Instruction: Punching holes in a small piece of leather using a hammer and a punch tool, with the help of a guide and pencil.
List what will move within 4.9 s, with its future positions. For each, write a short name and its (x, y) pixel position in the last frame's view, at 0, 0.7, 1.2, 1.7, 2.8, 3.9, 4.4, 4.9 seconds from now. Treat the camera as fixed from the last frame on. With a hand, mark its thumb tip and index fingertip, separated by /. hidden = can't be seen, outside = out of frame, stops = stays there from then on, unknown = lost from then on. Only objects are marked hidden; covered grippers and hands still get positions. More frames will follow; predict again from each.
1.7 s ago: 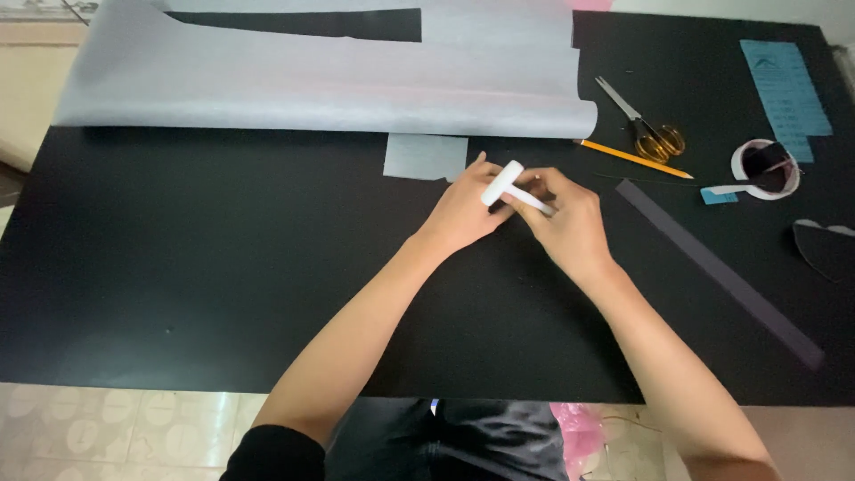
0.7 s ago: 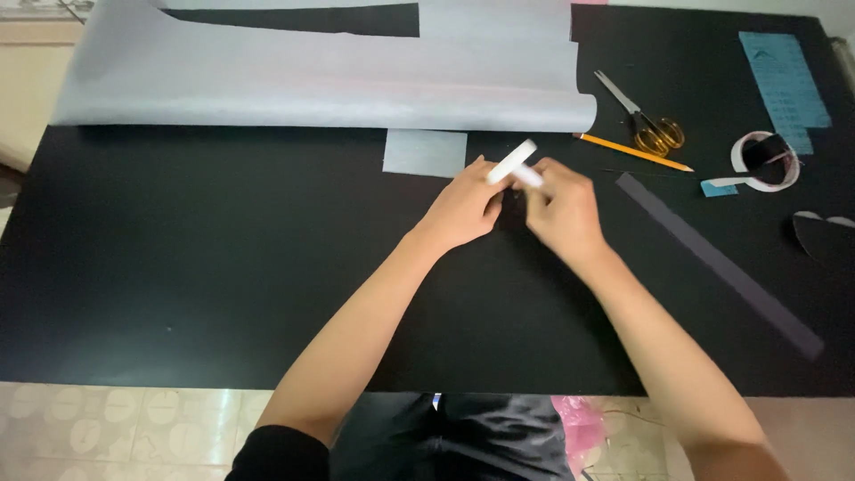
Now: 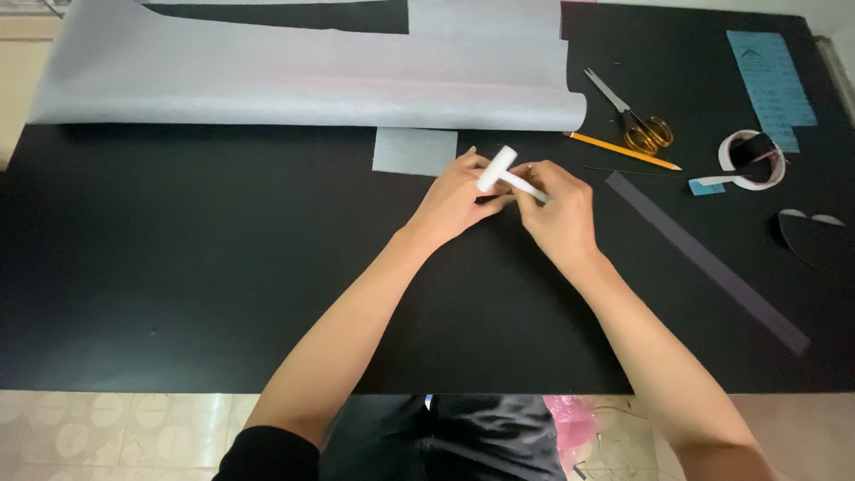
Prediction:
small white hammer: (518, 183) (521, 204) (529, 198) (525, 205) (534, 179) (574, 185) (530, 209) (512, 175)
left hand: (517, 202)/(513, 198) (508, 208)/(508, 199) (502, 209)/(505, 197) (505, 209)/(508, 196) (504, 210)/(504, 199) (499, 206)/(505, 186) stops
right hand: (516, 179)/(518, 187) (525, 181)/(521, 189) (535, 182)/(523, 186) (528, 186)/(521, 190) (535, 178)/(532, 172) (547, 152)/(536, 177) (513, 177)/(516, 177) (498, 164)/(508, 172)

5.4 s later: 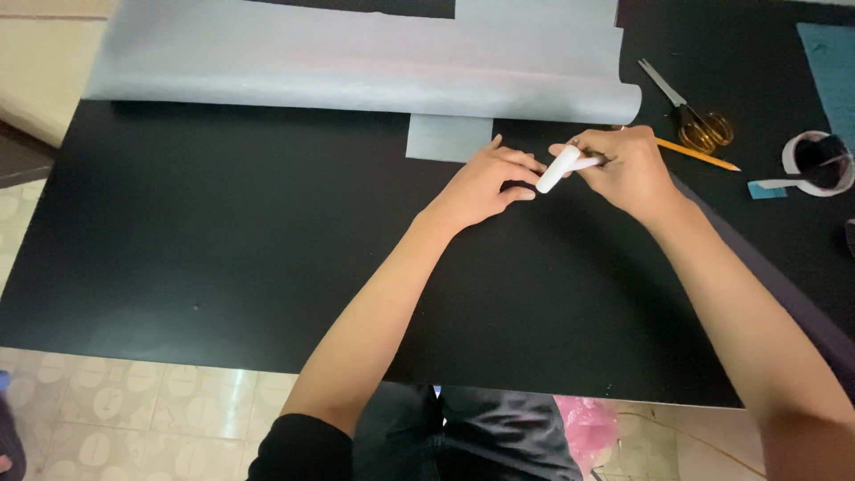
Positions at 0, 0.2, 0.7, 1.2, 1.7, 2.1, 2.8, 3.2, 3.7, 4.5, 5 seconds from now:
small white hammer: (580, 164) (574, 168) (591, 154) (593, 148) (630, 125) (616, 131) (584, 151) (652, 125) (669, 123) (630, 130) (599, 145)
metal pronged punch tool: (551, 179) (553, 178) (556, 173) (535, 147) (534, 152) stops
notched black leather piece: hidden (517, 201) (528, 193) (513, 186) stops
left hand: (536, 196)/(542, 187) (534, 193)/(544, 187) (557, 180)/(559, 174) (532, 172)/(539, 165) (530, 174)/(539, 160) (531, 171)/(538, 161) (533, 170)/(537, 160) (533, 171)/(537, 162) (530, 173)/(536, 166) stops
right hand: (556, 153)/(567, 158) (555, 151)/(565, 164) (568, 173)/(578, 172) (604, 178)/(597, 162) (641, 158)/(628, 133) (624, 170)/(612, 148) (610, 176)/(599, 177) (643, 161)/(618, 154) (651, 162)/(634, 145) (634, 171)/(617, 157) (614, 179)/(607, 175)

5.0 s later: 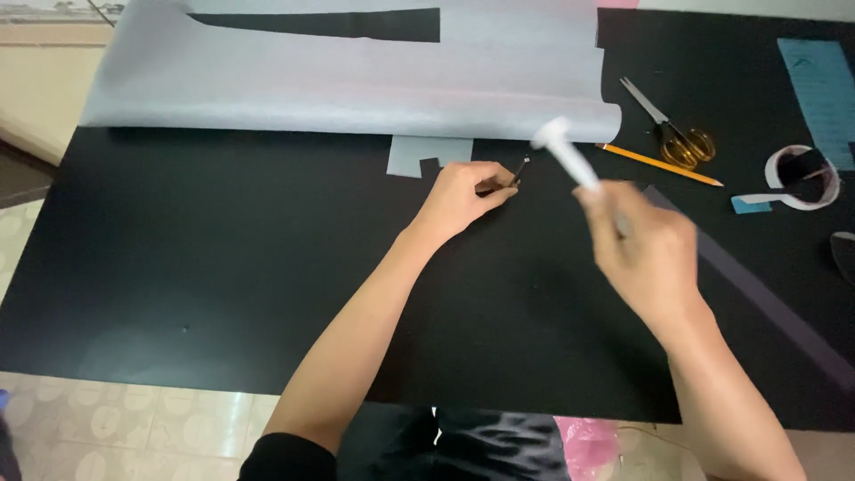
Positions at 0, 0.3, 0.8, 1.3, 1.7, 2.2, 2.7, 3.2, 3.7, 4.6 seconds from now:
small white hammer: (576, 166) (583, 161) (582, 166) (619, 146) (606, 163) (576, 166) (559, 177) (580, 161) (566, 190) (598, 156)
metal pronged punch tool: (518, 174) (518, 173) (518, 174) (519, 177) (519, 176) (521, 175) (517, 177) (515, 172) (538, 203) (550, 196)
notched black leather piece: (496, 207) (494, 205) (496, 207) (496, 208) (497, 207) (497, 206) (495, 207) (495, 207) (507, 223) (503, 231)
left hand: (516, 193)/(517, 189) (514, 192)/(518, 186) (515, 192)/(513, 191) (515, 195)/(517, 191) (516, 193)/(518, 184) (517, 191)/(518, 184) (518, 190)/(516, 186) (516, 188)/(515, 184) (526, 206)/(538, 203) (513, 232)/(504, 205)
right hand: (591, 199)/(585, 195) (593, 198)/(584, 191) (586, 206)/(580, 201) (621, 185)/(607, 185) (607, 195)/(589, 200) (592, 197)/(591, 203) (575, 210)/(575, 224) (591, 195)/(582, 188) (548, 194)/(552, 197) (579, 165)/(565, 179)

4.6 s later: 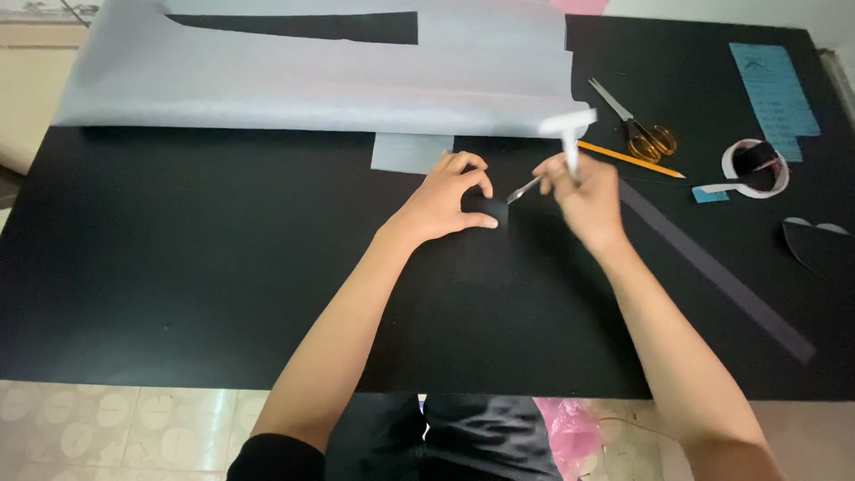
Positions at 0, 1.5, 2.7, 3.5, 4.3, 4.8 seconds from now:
small white hammer: (570, 150) (534, 186) stops
metal pronged punch tool: (526, 188) hidden (558, 200) (558, 200) hidden hidden
notched black leather piece: (484, 224) (470, 181) (530, 141) (634, 110) (514, 151) (506, 148)
rectangular gray-backed leather piece: (412, 152) (412, 152) (412, 152) (425, 155) (447, 131) (498, 121)
left hand: (493, 225)/(484, 199) (489, 168)/(476, 166) (481, 146)/(473, 137) (411, 127)/(370, 137) (465, 143)/(469, 125) (484, 153)/(490, 139)
right hand: (553, 159)/(541, 173) (538, 195)/(539, 183) (577, 146)/(577, 141) (664, 122)/(657, 127) (567, 160)/(560, 160) (551, 166)/(553, 167)

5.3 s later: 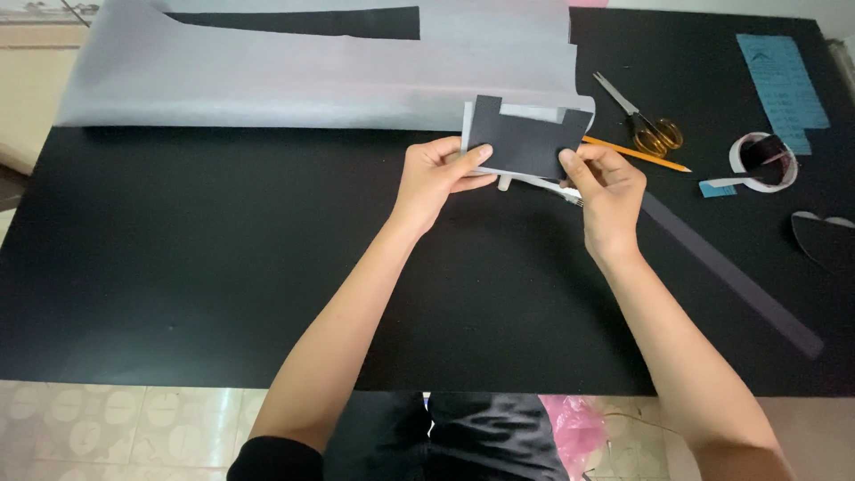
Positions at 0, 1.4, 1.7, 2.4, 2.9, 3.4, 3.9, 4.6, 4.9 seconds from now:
notched black leather piece: (528, 143) (520, 156) (524, 164) (514, 156) (509, 154) (512, 158) (516, 153) (630, 141) (626, 142)
rectangular gray-backed leather piece: (525, 114) (523, 125) (527, 134) (515, 127) (511, 126) (514, 129) (515, 124) (453, 122) (442, 123)
left hand: (488, 152)/(489, 147) (476, 147)/(477, 139) (487, 147)/(488, 137) (475, 146)/(475, 137) (469, 146)/(468, 139) (469, 151)/(470, 144) (473, 147)/(470, 144) (425, 128)/(430, 124) (418, 124)/(420, 119)
right hand: (565, 153)/(564, 152) (558, 155)/(552, 158) (565, 150)/(563, 146) (553, 158)/(556, 157) (551, 158)/(552, 155) (548, 163)/(552, 157) (566, 156)/(566, 150) (667, 149)/(671, 144) (671, 141)/(674, 147)

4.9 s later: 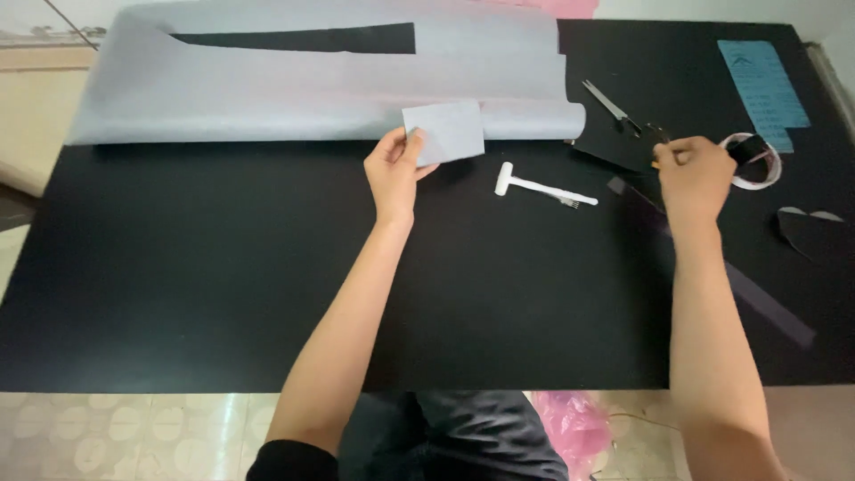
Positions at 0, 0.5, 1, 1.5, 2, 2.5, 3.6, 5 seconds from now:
small white hammer: (540, 187) (552, 166) (650, 102) (587, 168) (680, 159) (698, 119) (535, 144) (641, 81)
metal pronged punch tool: (558, 198) (558, 198) (558, 198) (532, 182) (592, 157) (601, 145) (496, 190) (600, 113)
rectangular gray-backed leather piece: (444, 132) (441, 148) (460, 168) (478, 182) (483, 183) (486, 217) (501, 200) (507, 191)
left hand: (419, 134)/(422, 130) (416, 148)/(409, 136) (438, 156)/(427, 133) (492, 212)/(477, 173) (466, 199)/(496, 151) (491, 195)/(484, 172) (482, 205)/(490, 195) (479, 200)/(479, 201)
right hand: (661, 144)/(665, 149) (560, 188)/(561, 179) (607, 163)/(600, 158) (540, 195)/(539, 189) (601, 151)/(618, 138) (634, 136)/(629, 132) (500, 164)/(509, 158) (619, 94)/(613, 114)

